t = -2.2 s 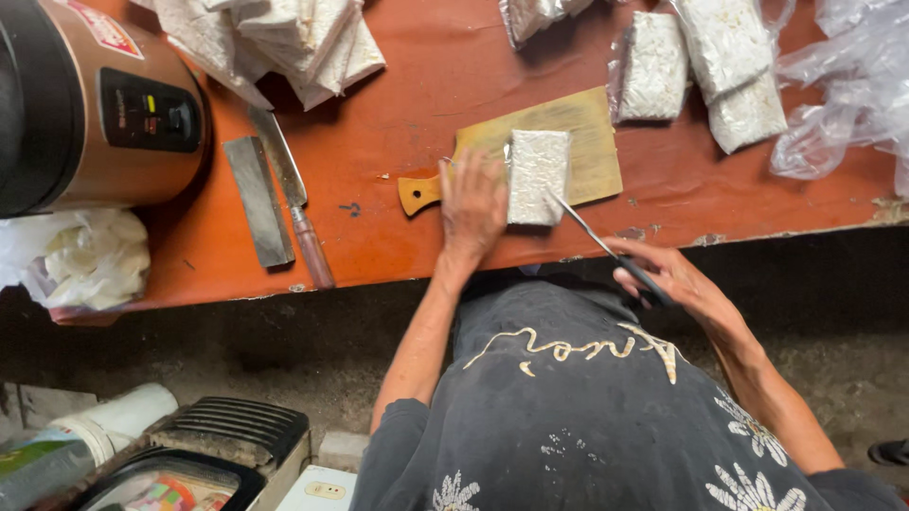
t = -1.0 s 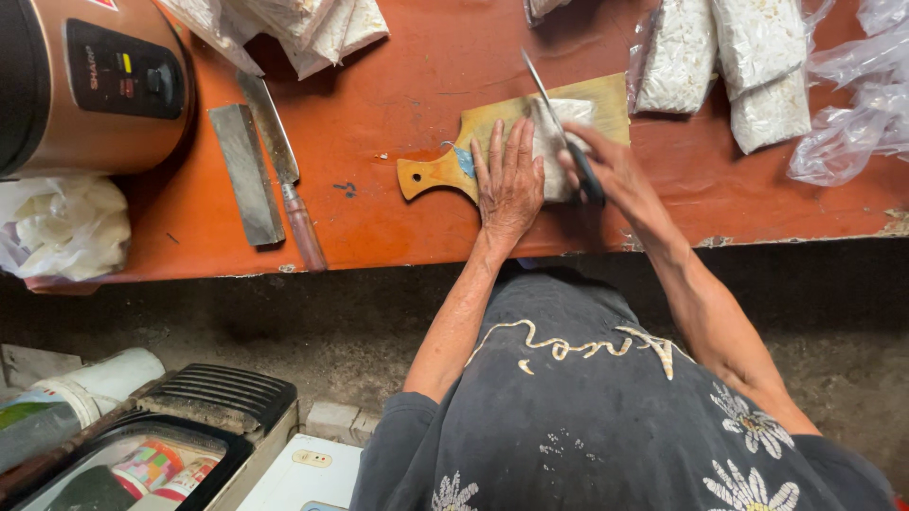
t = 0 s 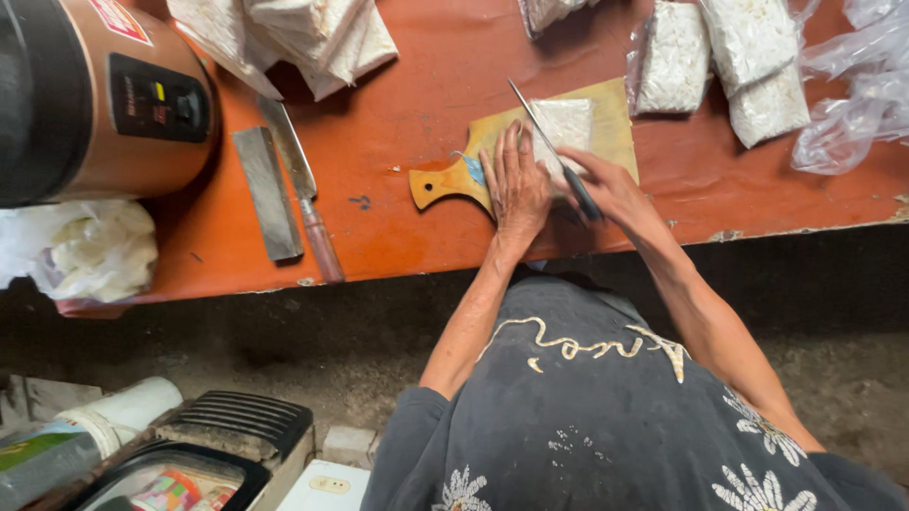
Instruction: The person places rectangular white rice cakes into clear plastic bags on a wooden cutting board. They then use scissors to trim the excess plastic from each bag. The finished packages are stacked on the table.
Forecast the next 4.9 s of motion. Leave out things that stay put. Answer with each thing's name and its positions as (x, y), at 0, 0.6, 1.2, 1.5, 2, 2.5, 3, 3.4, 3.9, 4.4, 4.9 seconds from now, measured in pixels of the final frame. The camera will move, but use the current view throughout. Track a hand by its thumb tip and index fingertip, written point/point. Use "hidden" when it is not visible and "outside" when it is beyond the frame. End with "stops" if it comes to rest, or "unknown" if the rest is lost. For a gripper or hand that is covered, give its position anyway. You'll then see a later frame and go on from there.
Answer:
black-handled scissors: (564, 166) (606, 225) (622, 185) (736, 243) (611, 207) (630, 197) (629, 228) (648, 230) (634, 201) (625, 198) (585, 118)
white cake in clear bag: (562, 142) (579, 169) (574, 177) (719, 88) outside stops
white cake in clear bag: (537, 16) (537, 16) (537, 16) (537, 16) outside (510, 48) (549, 148) (565, 138) (561, 129) (568, 128) (574, 125)
left hand: (540, 163)/(525, 123) (558, 162)/(547, 121) (559, 135)/(560, 119) (679, 53)/(684, 30) outside (498, 69)/(496, 38) (511, 166)/(505, 137) (551, 153)/(530, 121) (548, 150)/(530, 116) stops
right hand: (567, 186)/(561, 156) (612, 239)/(603, 211) (639, 196)/(614, 184) (761, 279)/(718, 261) (625, 223)/(612, 201) (641, 208)/(620, 189) (633, 244)/(620, 211) (650, 246)/(638, 214) (641, 219)/(627, 190) (628, 217)/(615, 186) (585, 138)/(578, 112)

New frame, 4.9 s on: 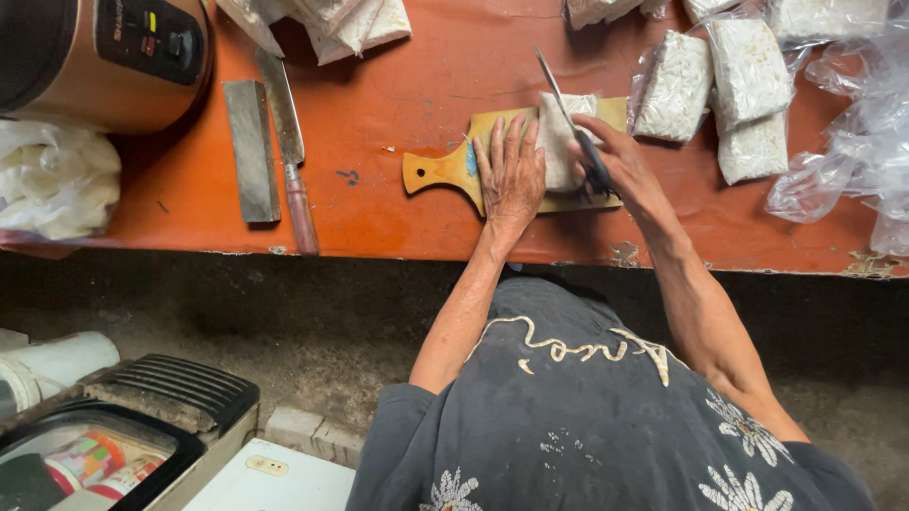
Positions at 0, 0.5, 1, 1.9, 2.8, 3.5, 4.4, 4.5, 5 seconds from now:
black-handled scissors: (578, 135) (600, 211) (588, 205) (596, 203) (605, 225) (594, 212) (613, 217) (591, 231) (596, 263)
white cake in clear bag: (567, 141) (563, 143) (578, 164) (567, 167) (717, 84) (696, 63) stops
white cake in clear bag: hidden hidden hidden hidden outside outside (523, 173) (515, 172) (526, 171)
left hand: (542, 154)/(531, 123) (548, 132)/(547, 88) (561, 157)/(550, 113) (543, 127)/(542, 122) (757, 47)/(778, 15) outside (474, 173)/(493, 155) (463, 155)/(469, 129) (515, 160)/(499, 121)
right hand: (575, 154)/(572, 128) (605, 230)/(597, 206) (594, 217)/(585, 193) (610, 234)/(601, 190) (595, 255)/(614, 218) (581, 236)/(606, 200) (612, 241)/(614, 202) (593, 255)/(591, 216) (594, 283)/(591, 246)

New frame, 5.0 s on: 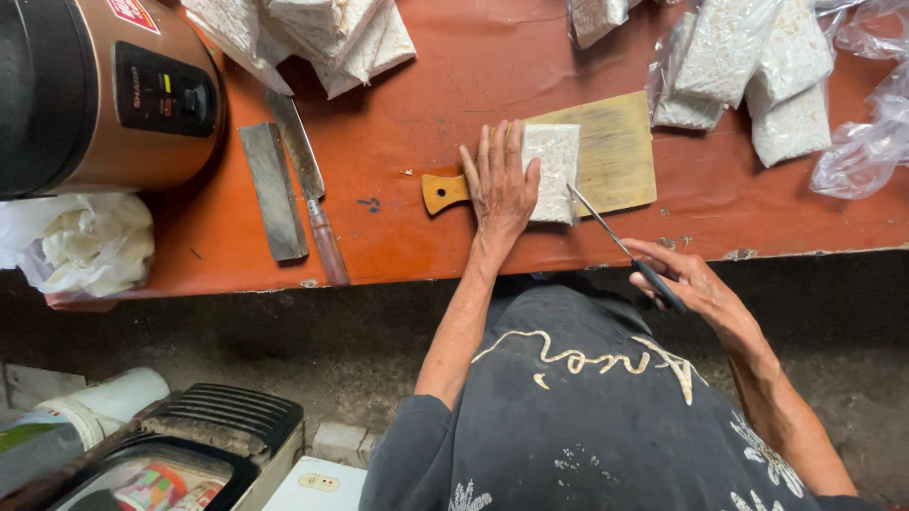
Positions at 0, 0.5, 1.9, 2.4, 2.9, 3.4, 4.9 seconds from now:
black-handled scissors: (632, 258) (615, 267) (551, 150) (598, 226) (585, 204) (559, 151) (735, 207)
white cake in clear bag: (550, 173) (551, 172) (547, 157) (543, 166) (563, 161) (557, 153) (785, 63)
left hand: (536, 163)/(516, 126) (529, 175)/(517, 145) (525, 169)/(514, 137) (526, 171)/(504, 126) (536, 148)/(521, 115) (533, 142)/(523, 112) outside
right hand: (633, 280)/(625, 241) (611, 282)/(605, 247) (555, 171)/(548, 146) (604, 246)/(592, 217) (594, 221)/(581, 193) (572, 153)/(564, 168) (750, 229)/(734, 197)

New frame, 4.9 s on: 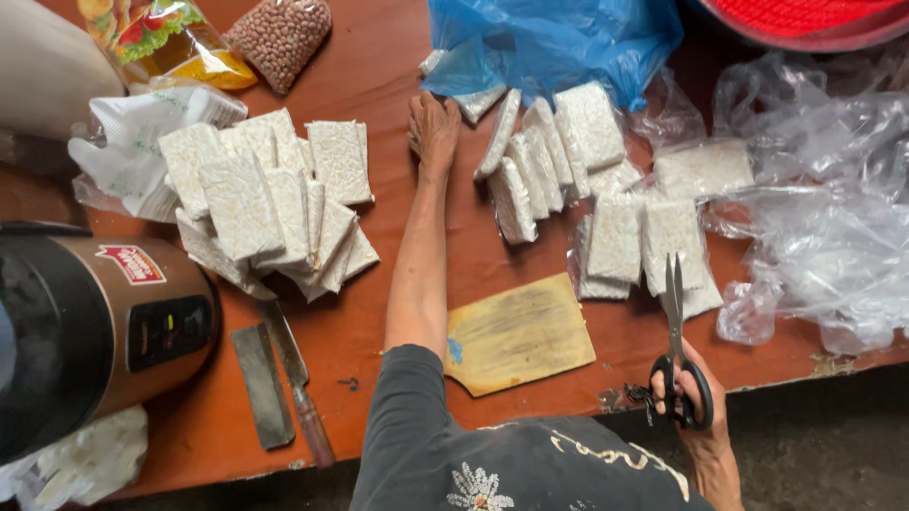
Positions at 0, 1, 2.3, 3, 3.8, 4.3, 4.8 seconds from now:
black-handled scissors: (675, 351) (625, 338) (591, 370) (594, 424) (606, 414) (554, 360) (586, 404)
white cake in clear bag: (469, 92) (467, 86) (521, 320) (523, 328) stops
left hand: (452, 90)/(430, 84) (459, 81)/(441, 49) (503, 334)/(486, 289) (509, 331)/(496, 304) (514, 330)/(501, 304) (511, 327)/(497, 303) (512, 322)/(497, 292)
right hand: (690, 375)/(674, 337) (629, 359)/(625, 327) (600, 395)/(588, 362) (596, 449)/(583, 407) (613, 433)/(594, 399) (555, 377)/(547, 339) (589, 422)/(576, 382)

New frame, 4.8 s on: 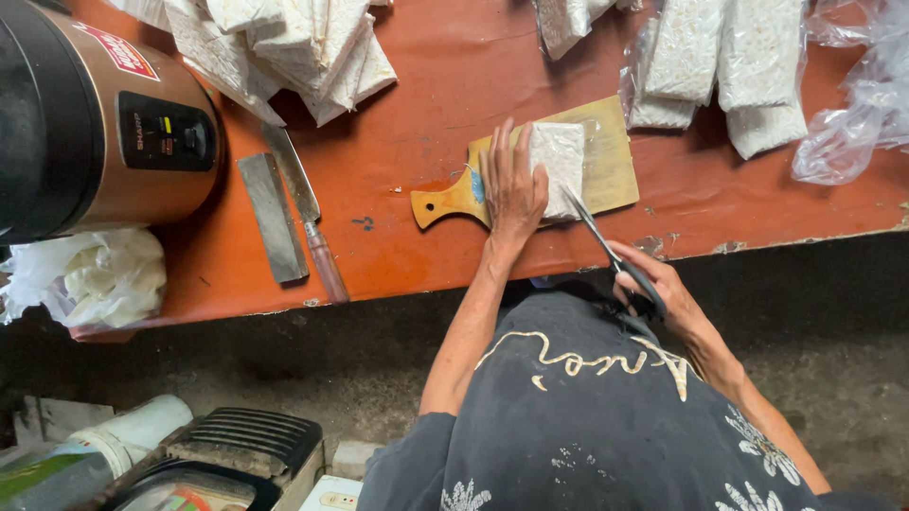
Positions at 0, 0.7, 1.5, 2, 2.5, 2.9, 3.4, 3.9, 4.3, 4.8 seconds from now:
black-handled scissors: (614, 257) (591, 219) (560, 158) (675, 220) (686, 243) (656, 157) (662, 170) (618, 264) (596, 257) (566, 196)
white cake in clear bag: (557, 170) (555, 185) (545, 170) (579, 152) outside stops
white cake in clear bag: outside outside outside outside outside outside (569, 157) (539, 168) stops
left hand: (540, 168)/(526, 126) (531, 183)/(516, 147) (540, 166)/(526, 139) (533, 114)/(540, 115) outside outside (521, 154)/(541, 130) (516, 172)/(501, 140) stops
right hand: (616, 272)/(605, 238) (603, 241)/(590, 215) (580, 162)/(560, 155) (701, 241)/(668, 208) (687, 261)/(686, 230) (650, 178)/(664, 141) (660, 190)/(656, 161) (620, 279)/(609, 246) (593, 272)/(589, 234) (567, 217)/(559, 185)

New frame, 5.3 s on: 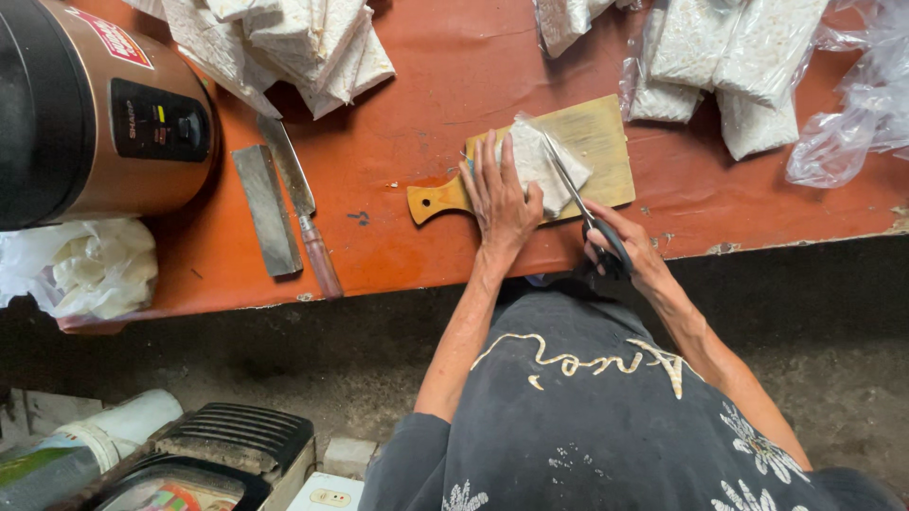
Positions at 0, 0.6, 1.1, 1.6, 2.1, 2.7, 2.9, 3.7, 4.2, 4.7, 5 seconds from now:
black-handled scissors: (588, 217) (548, 142) (682, 257) (681, 248) (628, 205) (642, 208) (626, 227) (582, 259) (561, 153) (574, 229) (586, 245)
white cake in clear bag: (547, 166) (537, 160) (595, 143) (808, 32) stops
white cake in clear bag: (558, 27) (558, 27) (558, 27) outside outside (563, 107) (524, 158) (529, 165) stops
left hand: (532, 181)/(504, 138) (530, 160)/(510, 127) (592, 78)/(604, 73) outside outside (528, 117)/(542, 84) (488, 180)/(513, 157) (512, 171)/(495, 139) stops
right hand: (591, 236)/(583, 205) (561, 152)/(548, 137) (716, 283)/(674, 245) (702, 268)/(680, 233) (642, 218)/(627, 194) (653, 225)/(638, 197) (629, 246)/(619, 211) (577, 274)/(573, 236) (564, 179)/(557, 144) (580, 248)/(569, 215) (588, 265)/(579, 229)

